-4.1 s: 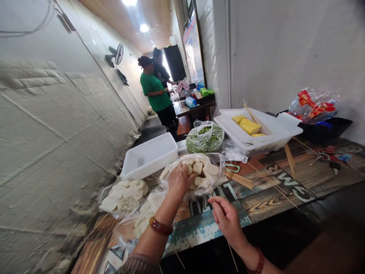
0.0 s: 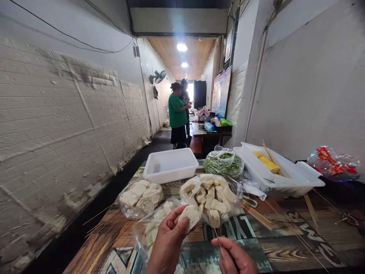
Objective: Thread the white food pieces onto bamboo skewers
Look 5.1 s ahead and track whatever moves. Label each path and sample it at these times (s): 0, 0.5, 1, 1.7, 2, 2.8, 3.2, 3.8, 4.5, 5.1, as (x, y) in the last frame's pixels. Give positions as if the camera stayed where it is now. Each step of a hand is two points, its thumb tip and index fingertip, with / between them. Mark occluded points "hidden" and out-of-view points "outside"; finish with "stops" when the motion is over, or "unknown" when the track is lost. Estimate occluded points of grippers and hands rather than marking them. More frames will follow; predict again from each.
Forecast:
bamboo skewer: hidden hidden (221, 270) outside outside outside outside outside outside outside
white food slice: (190, 217) (192, 218) (195, 219) (187, 219) (185, 220) (185, 221) (186, 221) (190, 226) (189, 230) (198, 244)
left hand: (189, 216)/(189, 207) (192, 215)/(191, 205) (194, 216)/(193, 205) (186, 215)/(187, 209) (185, 216)/(186, 211) (184, 217)/(186, 212) (185, 217)/(187, 212) (189, 223)/(191, 218) (193, 231)/(192, 218) (197, 245)/(200, 221)

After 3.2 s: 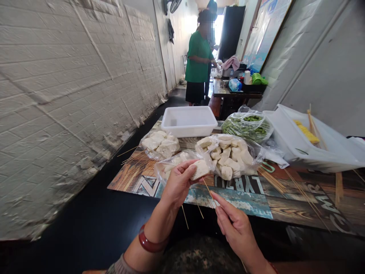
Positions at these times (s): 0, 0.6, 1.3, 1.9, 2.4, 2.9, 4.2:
bamboo skewer: (222, 218) (223, 218) (225, 216) (232, 219) (232, 221) (231, 223) (262, 211)
white food slice: (199, 169) (203, 173) (202, 176) (212, 189) (211, 191) (216, 192) (257, 173)
left hand: (199, 166)/(200, 162) (203, 171)/(204, 167) (207, 178)/(205, 167) (211, 189)/(215, 171) (216, 190)/(219, 186) (219, 191)/(222, 189) (227, 169)/(230, 164)
right hand: (217, 208)/(208, 193) (216, 206)/(208, 192) (218, 209)/(210, 197) (223, 212)/(215, 202) (224, 213)/(216, 206) (223, 212)/(216, 208) (260, 185)/(253, 183)

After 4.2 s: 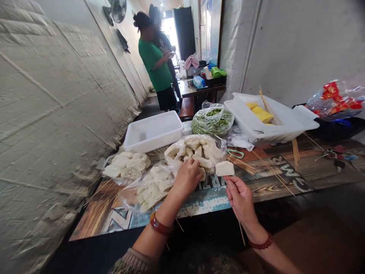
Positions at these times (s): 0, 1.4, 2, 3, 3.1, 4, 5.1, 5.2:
bamboo skewer: (234, 205) (235, 209) (237, 207) (236, 208) (236, 209) (199, 246) stops
white food slice: (225, 169) (225, 170) (225, 171) (225, 172) (225, 173) (181, 213) (179, 214) (178, 214)
white food slice: hidden (196, 152) (199, 148) (193, 159) (184, 168) (152, 196) (156, 200) (157, 201)
left hand: (199, 173)/(201, 167) (195, 157)/(199, 151) (200, 148)/(203, 148) (191, 155)/(187, 155) (184, 162)/(184, 160) (151, 197)/(158, 185) (156, 201)/(161, 188) (157, 202)/(162, 188)
right hand: (228, 180)/(224, 179) (228, 182)/(225, 180) (229, 181)/(223, 182) (229, 184)/(224, 183) (229, 186)/(224, 182) (187, 229)/(184, 232) (184, 229)/(184, 231) (182, 229)/(183, 232)

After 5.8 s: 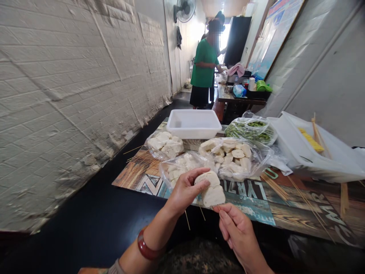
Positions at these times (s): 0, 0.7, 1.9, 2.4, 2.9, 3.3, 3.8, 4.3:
bamboo skewer: (229, 231) (234, 235) (241, 240) (229, 229) (235, 228) (251, 212) (256, 204) (255, 204)
white food slice: (214, 196) (220, 203) (233, 217) (212, 199) (219, 197) (241, 185) (251, 179) (250, 179)
white food slice: (208, 180) (214, 187) (225, 202) (208, 182) (217, 180) (238, 172) (250, 167) (249, 167)
left hand: (212, 182)/(210, 169) (220, 188)/(222, 185) (235, 206)/(244, 208) (212, 180)/(214, 176) (223, 177)/(225, 177) (235, 160)/(230, 155) (238, 154)/(240, 150) (239, 148)/(240, 150)
right hand: (219, 209)/(213, 213) (225, 215)/(218, 220) (228, 219)/(228, 235) (221, 215)/(214, 219) (229, 212)/(218, 216) (248, 197)/(235, 197) (255, 191)/(246, 191) (255, 191)/(245, 191)

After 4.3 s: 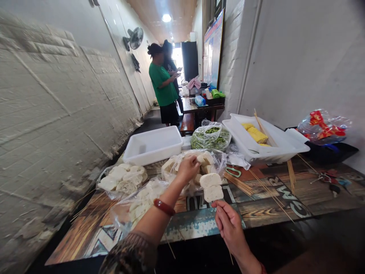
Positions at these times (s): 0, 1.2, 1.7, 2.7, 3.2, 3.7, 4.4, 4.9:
bamboo skewer: (221, 220) (197, 258) (195, 259) (196, 263) (197, 264) (197, 264) (187, 264) (189, 261)
white food slice: (213, 193) (179, 236) (176, 237) (179, 239) (181, 242) (183, 246) (170, 238) (172, 240)
white food slice: (210, 180) (171, 218) (168, 220) (173, 223) (175, 226) (177, 230) (164, 223) (166, 225)
small white food slice: (198, 161) (157, 199) (154, 204) (157, 214) (154, 222) (155, 225) (150, 213) (148, 218)
left hand: (199, 163)/(201, 164) (155, 199)/(163, 188) (153, 203)/(161, 191) (161, 215)/(171, 200) (159, 221)/(168, 205) (161, 223)/(172, 208) (155, 210)/(162, 200) (148, 218)/(162, 209)
right hand: (218, 206)/(212, 208) (192, 247)/(188, 253) (189, 248)/(187, 253) (190, 247)/(188, 257) unknown

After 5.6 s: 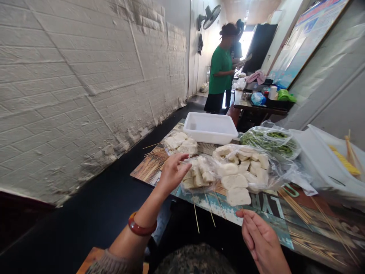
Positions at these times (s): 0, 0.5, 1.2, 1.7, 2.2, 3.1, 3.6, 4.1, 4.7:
bamboo skewer: (245, 220) (213, 212) (198, 203) (194, 198) (195, 192) hidden hidden hidden hidden
white food slice: (238, 196) (202, 195) (191, 179) (190, 176) (194, 174) hidden hidden hidden hidden
white food slice: (234, 182) (197, 184) (191, 171) (188, 167) (193, 164) hidden hidden hidden hidden
small white food slice: (230, 169) (192, 175) (189, 163) (187, 161) (193, 157) hidden hidden hidden hidden
bamboo skewer: hidden hidden hidden hidden hidden hidden hidden (324, 187) (274, 174)
left hand: (191, 163)/(190, 156) (186, 152)/(186, 158) (179, 158)/(181, 156) (180, 173)/(182, 175) (191, 171)/(189, 167) (244, 188)/(240, 189) (242, 188)/(237, 189) (241, 189)/(238, 191) (249, 177)/(250, 175)
right hand: (245, 213)/(235, 216) (211, 204)/(206, 212) (191, 196)/(189, 189) (192, 197)/(187, 191) (216, 193)/(212, 188) (292, 190)/(287, 193) (301, 191)/(295, 193) (321, 194)/(310, 190) (274, 164)/(264, 161)

